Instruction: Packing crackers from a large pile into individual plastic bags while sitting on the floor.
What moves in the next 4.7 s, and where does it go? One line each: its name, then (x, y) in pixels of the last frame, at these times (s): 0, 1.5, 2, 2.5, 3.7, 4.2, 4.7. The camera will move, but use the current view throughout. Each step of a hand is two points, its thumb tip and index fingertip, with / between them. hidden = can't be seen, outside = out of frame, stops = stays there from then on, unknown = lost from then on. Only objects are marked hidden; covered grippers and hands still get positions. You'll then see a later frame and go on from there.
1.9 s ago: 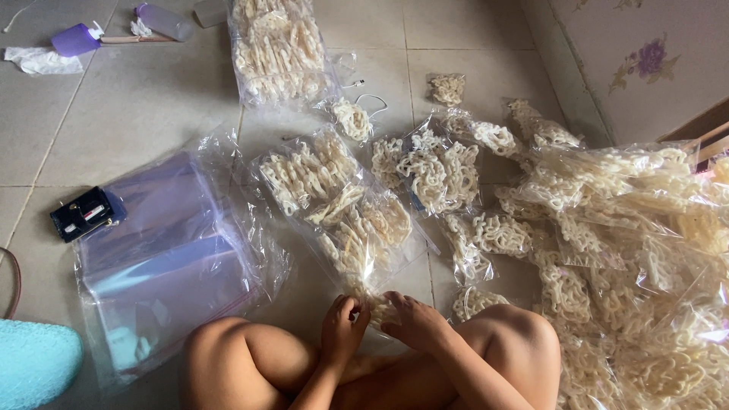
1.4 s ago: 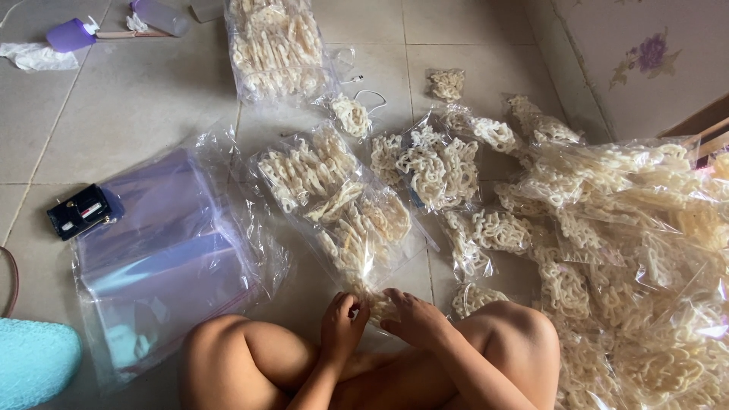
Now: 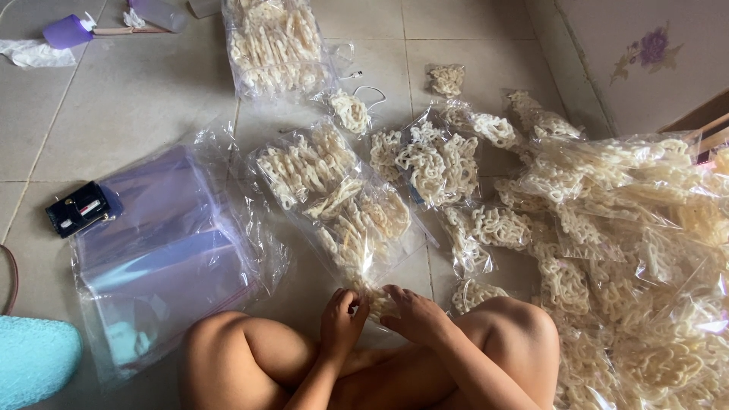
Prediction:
left hand: (366, 303)/(359, 304) (363, 301)/(357, 304) (343, 297)/(344, 301) (312, 274)/(308, 259) stops
right hand: (386, 322)/(388, 289) (388, 312)/(386, 288) (355, 295)/(360, 276) (356, 306)/(355, 284) stops

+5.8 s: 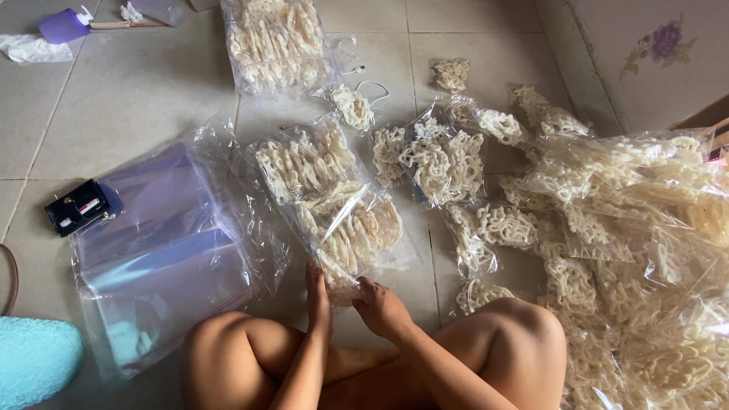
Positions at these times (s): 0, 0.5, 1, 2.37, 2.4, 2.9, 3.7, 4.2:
left hand: (317, 273)/(310, 261) (317, 272)/(309, 261) (310, 273)/(310, 262) (331, 267)/(306, 271) (330, 267)/(307, 271) (344, 276)/(330, 283) (325, 269)/(323, 270) (331, 266)/(314, 273)
right hand: (359, 304)/(358, 283) (358, 304)/(359, 283) (354, 305)/(357, 284) (349, 285)/(342, 282) (347, 286)/(340, 275) (346, 274)/(351, 259) (362, 265)/(359, 268) (373, 269)/(363, 268)

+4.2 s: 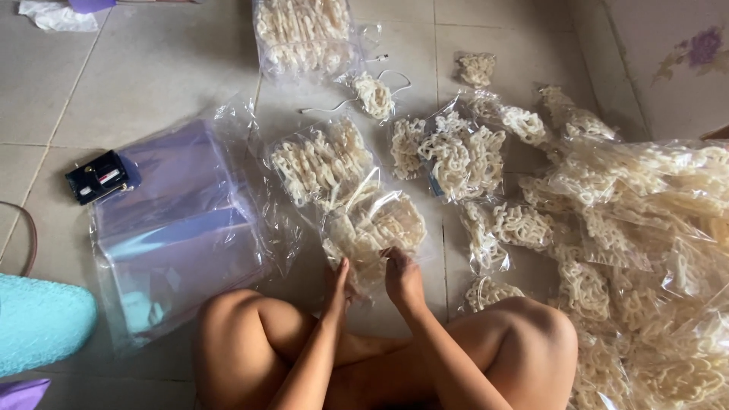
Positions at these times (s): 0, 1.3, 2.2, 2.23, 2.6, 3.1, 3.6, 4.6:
clear plastic bag filled with cracker packets: (350, 203) (348, 200) (345, 199) (346, 199) (343, 199) (350, 203) (342, 201) (338, 189)
left hand: (347, 256)/(328, 262) (354, 262)/(326, 262) (351, 263)/(324, 264) (352, 264)/(323, 263) (367, 267)/(331, 261) (380, 239)/(364, 203) (381, 253)/(377, 220) (414, 279)/(424, 257)
right hand: (389, 262)/(378, 260) (363, 265)/(374, 250) (354, 290)/(358, 279) (353, 288)/(356, 280) (357, 282)/(357, 271) (403, 280)/(419, 280) (386, 275)/(396, 266) (378, 273)/(377, 262)

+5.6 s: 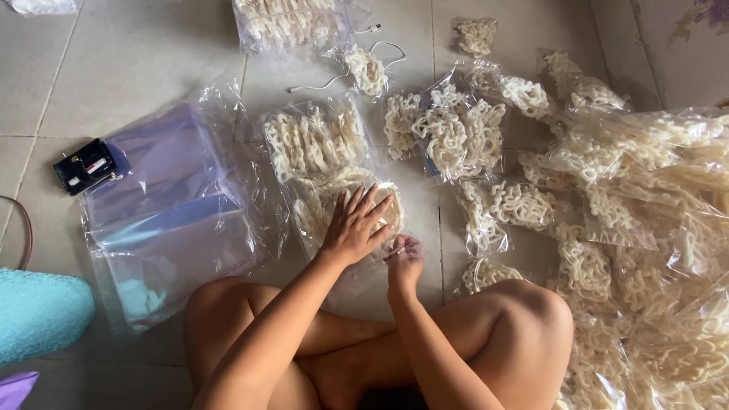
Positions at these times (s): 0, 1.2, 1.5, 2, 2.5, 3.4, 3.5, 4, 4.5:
clear plastic bag filled with cracker packets: (336, 182) (331, 170) (334, 171) (348, 174) (344, 176) (361, 293) (360, 294) (371, 297) (361, 323)
left hand: (391, 227)/(392, 197) (396, 238)/(407, 221) (358, 218)/(358, 190) (352, 224)/(341, 193) (315, 264)/(301, 229) (265, 289)/(296, 225) (264, 292)/(297, 228) (260, 291)/(281, 234) (254, 288)/(269, 238)
right hand: (400, 237)/(399, 238) (390, 239)/(396, 229) (383, 253)/(387, 248) (372, 258)/(373, 251) (421, 237)/(422, 236) (407, 326)/(384, 303) (380, 349)/(350, 313) (344, 335)/(343, 318) (303, 352)/(306, 350)

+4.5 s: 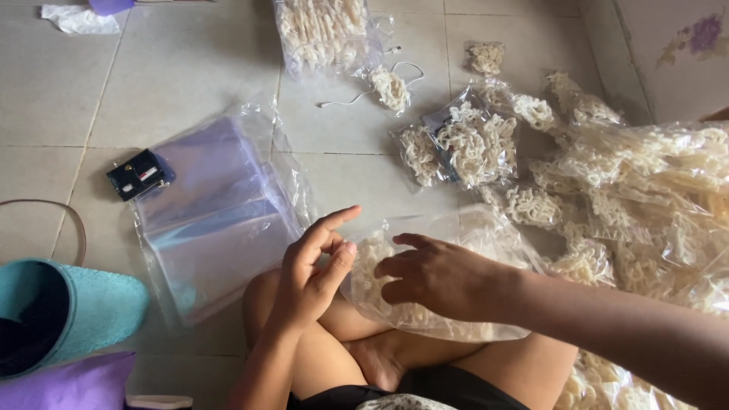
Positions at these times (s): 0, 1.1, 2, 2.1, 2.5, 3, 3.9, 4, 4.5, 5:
clear plastic bag filled with cracker packets: (433, 273) (421, 276) (414, 281) (415, 279) (412, 280) (415, 272) (417, 292) (420, 290) (414, 258) (399, 195)
left hand: (348, 249)/(357, 210) (334, 263)/(340, 223) (333, 275)/(338, 235) (334, 276)/(338, 237) (338, 269)/(341, 235) (424, 304)/(414, 297) (326, 350)/(293, 253) (348, 359)/(310, 243) (371, 274)/(366, 228) (372, 234)/(370, 221)

